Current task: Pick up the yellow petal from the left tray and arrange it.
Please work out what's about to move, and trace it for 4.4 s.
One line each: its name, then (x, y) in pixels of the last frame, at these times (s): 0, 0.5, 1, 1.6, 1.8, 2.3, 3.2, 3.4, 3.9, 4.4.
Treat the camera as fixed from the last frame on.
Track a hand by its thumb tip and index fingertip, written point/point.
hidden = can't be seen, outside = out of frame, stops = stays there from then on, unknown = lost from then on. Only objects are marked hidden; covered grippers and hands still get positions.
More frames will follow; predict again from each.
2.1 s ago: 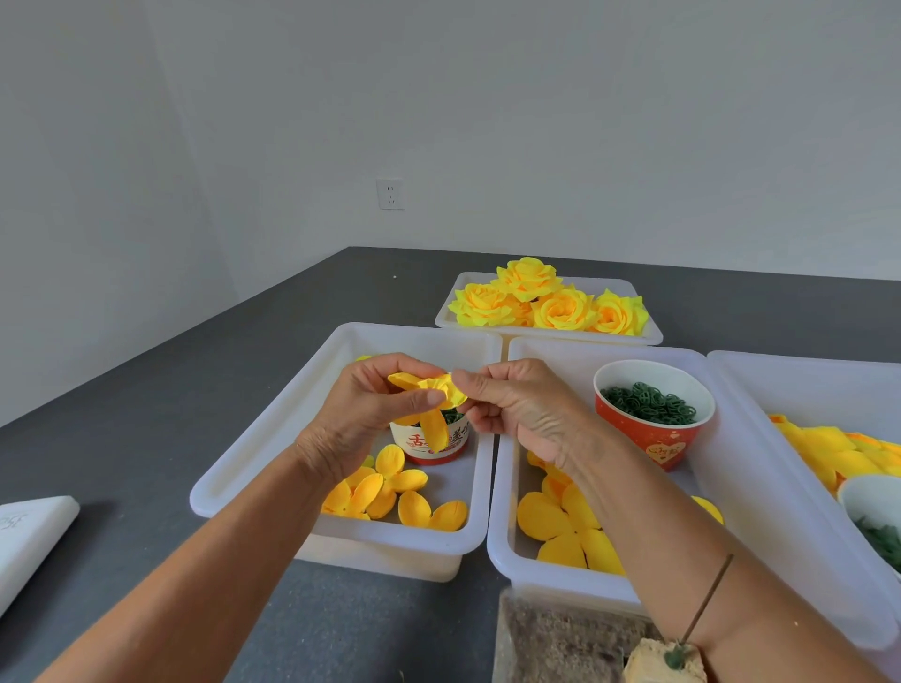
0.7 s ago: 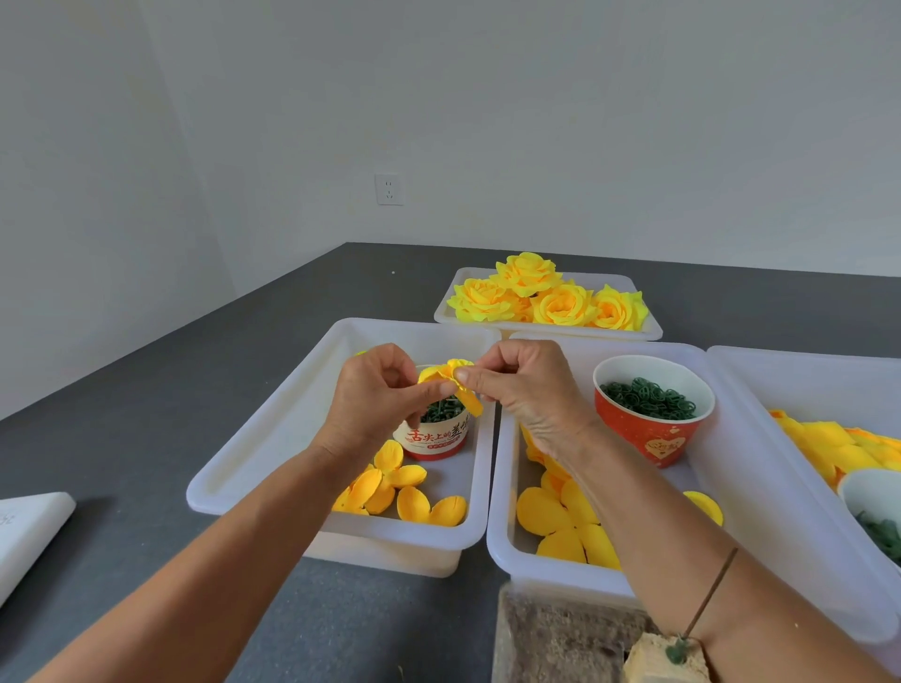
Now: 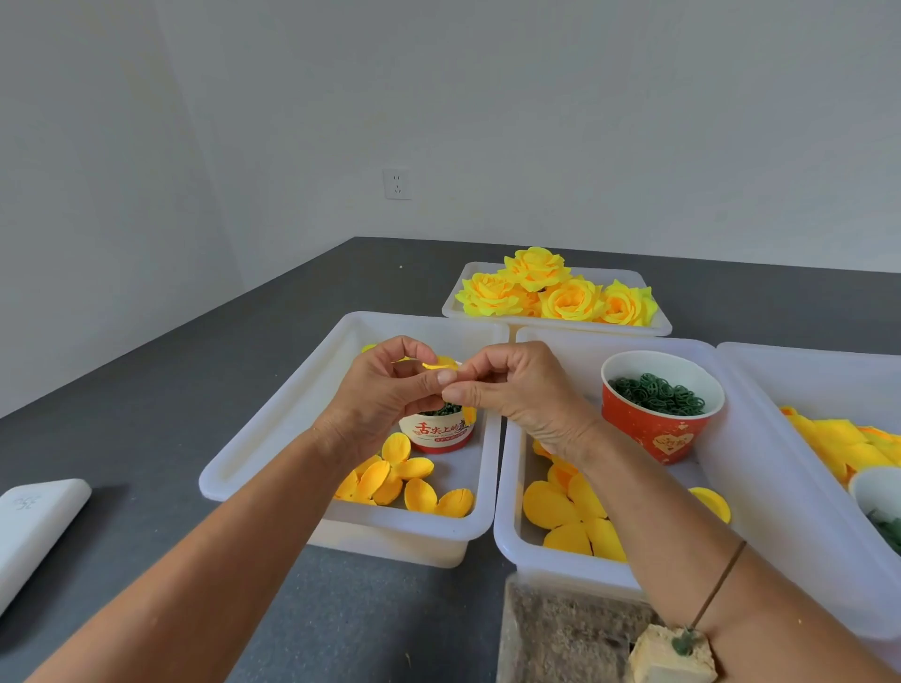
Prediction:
small golden yellow fabric petal: (448, 369) (447, 398) (450, 395) (458, 392) (460, 386) (450, 370) (391, 382) (393, 420) (395, 459) (395, 459)
small lime yellow fabric petal: hidden hidden hidden (460, 385) (462, 379) (477, 359) (484, 352) (455, 399) (437, 423) (437, 458)
left hand: (452, 377)/(439, 364) (453, 379)/(440, 370) (456, 384)/(443, 369) (455, 388)/(448, 367) (461, 386)/(463, 366) (435, 380)/(432, 367) (367, 371)/(380, 366) (370, 391)/(373, 390) (441, 345)/(428, 378) (446, 435)/(443, 441)
right hand: (445, 391)/(448, 381) (453, 390)/(451, 391) (456, 392)/(448, 387) (464, 396)/(474, 392) (456, 398)/(466, 379) (486, 356)/(490, 353) (498, 350)/(496, 340) (455, 384)/(457, 367) (449, 404)/(438, 394) (578, 305)/(570, 306)

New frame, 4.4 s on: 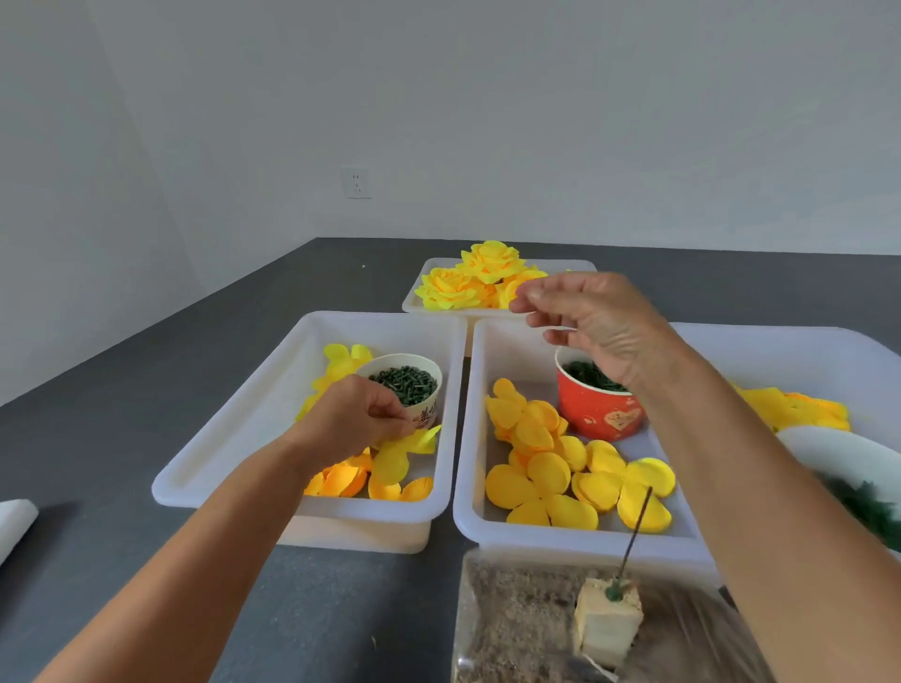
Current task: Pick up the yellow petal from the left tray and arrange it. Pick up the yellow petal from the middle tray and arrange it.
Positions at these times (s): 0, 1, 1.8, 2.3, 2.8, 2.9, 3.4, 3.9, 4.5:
golden yellow rounded fabric petal: (524, 418) (547, 428) (534, 363) (545, 388) (545, 360) (544, 361) (499, 336) (528, 351) (567, 383)
lime yellow rounded fabric petal: hidden hidden (557, 363) (561, 396) (555, 370) (554, 374) (558, 414) (546, 462) (546, 462)
lime yellow rounded fabric petal: hidden hidden hidden hidden hidden hidden hidden (524, 351) (564, 384)
left hand: (409, 426)/(406, 432) (509, 344)/(504, 353) (529, 340)/(522, 341) (566, 350)/(546, 365) (534, 338)/(521, 346) (538, 344)/(526, 344) (479, 312)/(471, 309) (509, 333)/(504, 327) (549, 374)/(531, 363)
right hand: (525, 292)/(518, 294) (552, 403)/(552, 413) (575, 361)/(569, 349) (552, 380)/(554, 376) (539, 347)/(548, 383) (541, 359)/(549, 374) (545, 412)/(555, 392) (539, 371)/(545, 388) (561, 353)/(591, 371)

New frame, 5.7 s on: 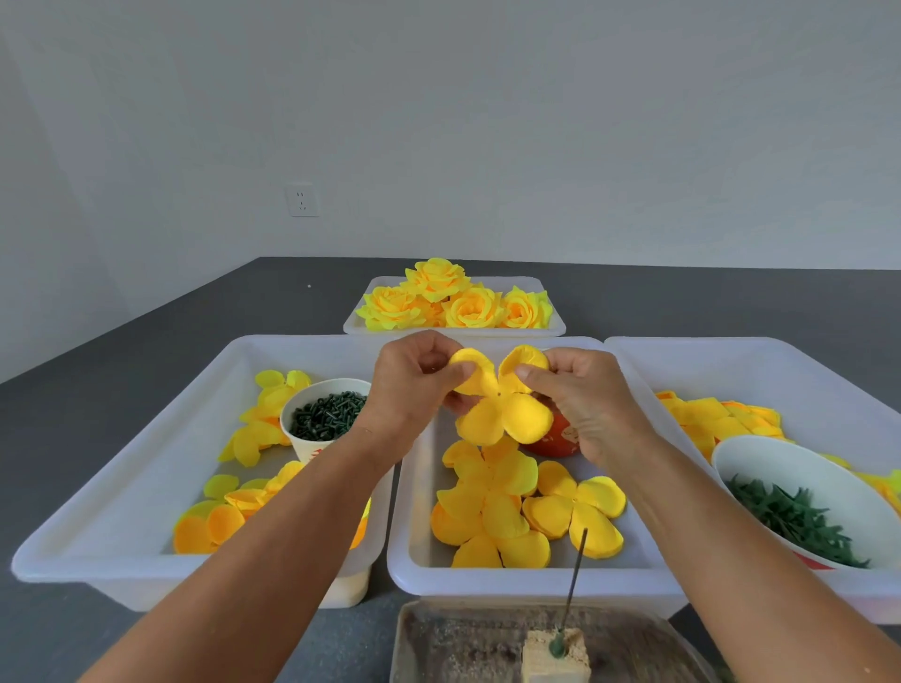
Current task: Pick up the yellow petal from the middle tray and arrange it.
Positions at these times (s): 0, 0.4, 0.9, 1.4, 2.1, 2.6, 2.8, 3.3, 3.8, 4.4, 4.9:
golden yellow rounded fabric petal: (501, 393) (466, 372) (487, 420) (489, 418) (495, 396) (494, 398) (509, 411) (520, 407) (513, 410) (514, 406) (494, 402)
lime yellow rounded fabric petal: (501, 393) (466, 372) (491, 420) (495, 418) (504, 390) (501, 390) (512, 407) (521, 404) (516, 408) (517, 406) (515, 395)
left hand: (472, 364)/(468, 355) (463, 347)/(457, 359) (490, 388)/(499, 383) (496, 382)/(499, 377) (482, 357)/(482, 365) (484, 359)/(481, 359) (503, 380)/(497, 350) (507, 378)/(526, 379) (519, 393)/(533, 365) (521, 391)/(521, 365) (512, 386)/(500, 356)
right hand: (512, 365)/(521, 385) (498, 379)/(499, 384) (496, 387)/(510, 389) (493, 383)/(509, 392) (512, 347)/(503, 358) (501, 360)/(498, 364) (500, 367)/(507, 377) (498, 367)/(524, 380) (497, 349)/(511, 386) (498, 362)/(517, 388) (498, 364)/(503, 383)

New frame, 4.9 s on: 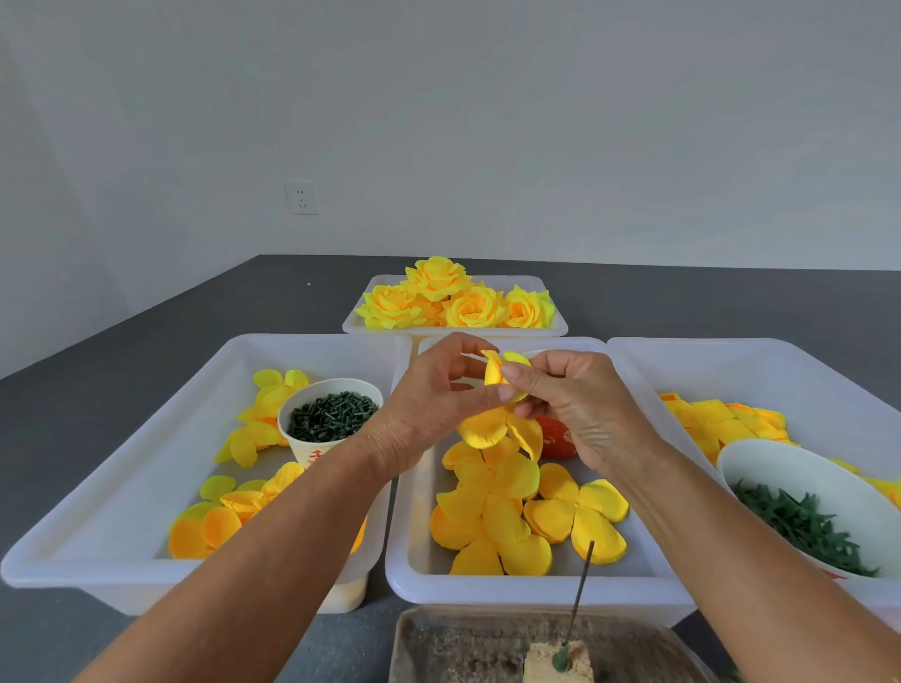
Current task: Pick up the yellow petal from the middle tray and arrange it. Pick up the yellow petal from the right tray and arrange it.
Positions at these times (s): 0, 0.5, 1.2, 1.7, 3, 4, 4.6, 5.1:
golden yellow rounded fabric petal: (496, 404) (456, 363) (451, 376) (441, 371) (492, 480) hidden hidden hidden
lime yellow rounded fabric petal: (517, 397) (518, 370) (543, 407) (540, 486) (603, 541) stops
golden yellow pointed fabric petal: (718, 420) (718, 420) (718, 420) (718, 420) (718, 420) (729, 418) (715, 378) (625, 347)
lime yellow pointed fabric petal: hidden hidden hidden hidden hidden hidden (714, 378) (625, 347)
left hand: (514, 388)/(501, 357) (444, 366)/(435, 352) (436, 367)/(438, 345) (420, 353)/(420, 339) (521, 378)/(526, 378) (653, 391)/(665, 399) (657, 388)/(660, 391) (635, 352)/(623, 341)
right hand: (499, 365)/(504, 385) (528, 345)/(533, 366) (542, 374)/(547, 368) (509, 444)/(511, 435) (567, 408)/(585, 409) (733, 444)/(769, 428) (738, 379)/(746, 376) (655, 347)/(645, 349)

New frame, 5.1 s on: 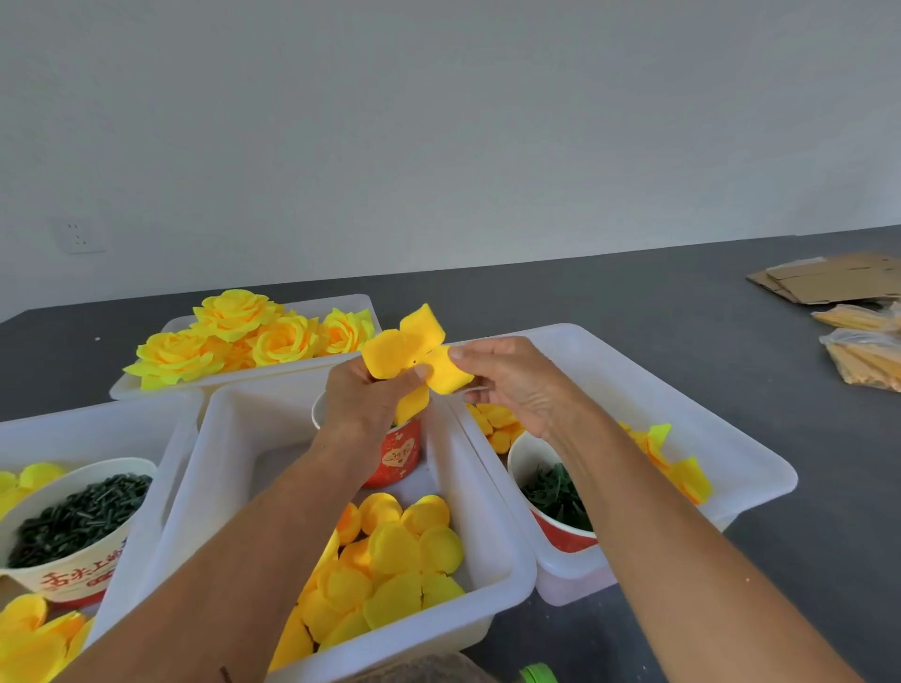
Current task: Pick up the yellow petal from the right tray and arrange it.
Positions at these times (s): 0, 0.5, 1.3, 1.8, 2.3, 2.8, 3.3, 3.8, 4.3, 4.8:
golden yellow pointed fabric petal: (417, 360) (427, 374) (429, 368) (432, 376) (439, 392) (439, 381) (437, 381) (427, 401) (402, 397) (382, 342)
lime yellow pointed fabric petal: (417, 360) (437, 380) (429, 368) (432, 376) (439, 392) (439, 381) (440, 380) (430, 398) (411, 384) (431, 368)
left hand: (426, 364)/(413, 355) (420, 352)/(415, 370) (426, 354)/(419, 352) (428, 349)/(398, 327) (430, 375)/(429, 378) (432, 370)/(427, 364) (430, 372)/(431, 363) (422, 358)/(418, 373) (390, 354)/(369, 367) (358, 342)/(348, 352)
right hand: (442, 356)/(437, 358) (440, 380)/(451, 383) (439, 378)/(445, 378) (427, 378)/(475, 396) (433, 383)/(457, 360) (442, 372)/(456, 357) (438, 372)/(454, 367) (437, 377)/(447, 380) (421, 379)/(421, 382) (449, 355)/(444, 344)

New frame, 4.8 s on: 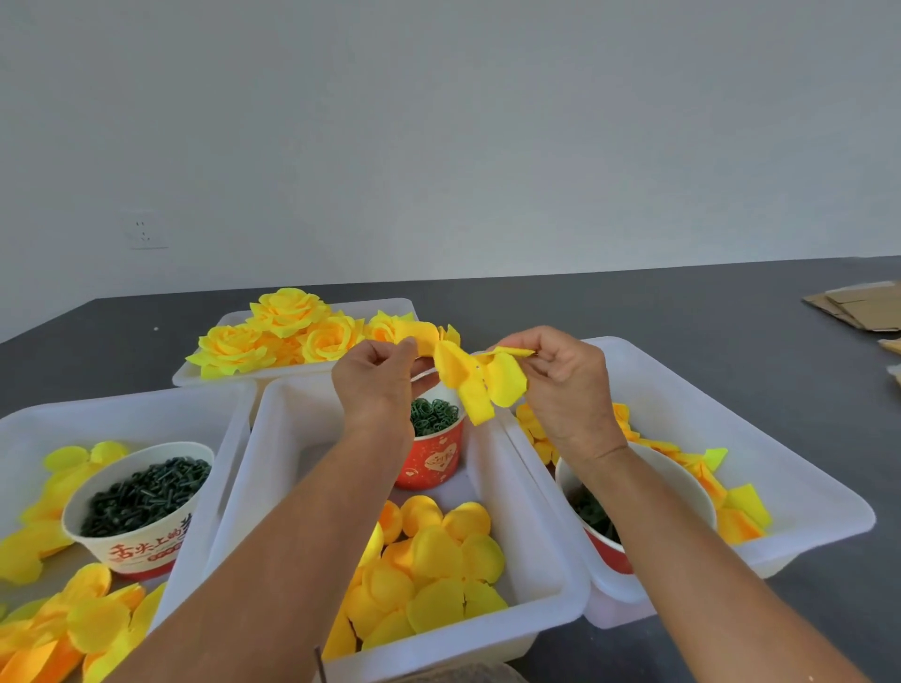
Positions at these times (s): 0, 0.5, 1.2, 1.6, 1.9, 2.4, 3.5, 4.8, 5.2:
golden yellow pointed fabric petal: (434, 346) (464, 343) (494, 401) (469, 400) (469, 404) (484, 406) (493, 401) (481, 393) (479, 406)
lime yellow pointed fabric petal: (483, 375) (514, 365) (555, 341) (496, 357) (507, 354) (523, 341) (600, 346) (522, 354) (509, 378)
left hand: (409, 344)/(401, 354) (446, 335)/(440, 343) (507, 389)/(488, 399) (472, 389)/(470, 380) (485, 370)/(465, 343) (509, 382)/(481, 362) (501, 392)/(490, 363) (508, 357)/(492, 361) (483, 354)/(485, 366)
right hand: (501, 362)/(498, 351) (500, 356)/(501, 354) (529, 346)/(535, 323) (512, 334)/(487, 339) (515, 358)/(521, 354) (537, 340)/(542, 337) (604, 349)/(609, 364) (498, 359)/(546, 380) (471, 383)/(522, 390)

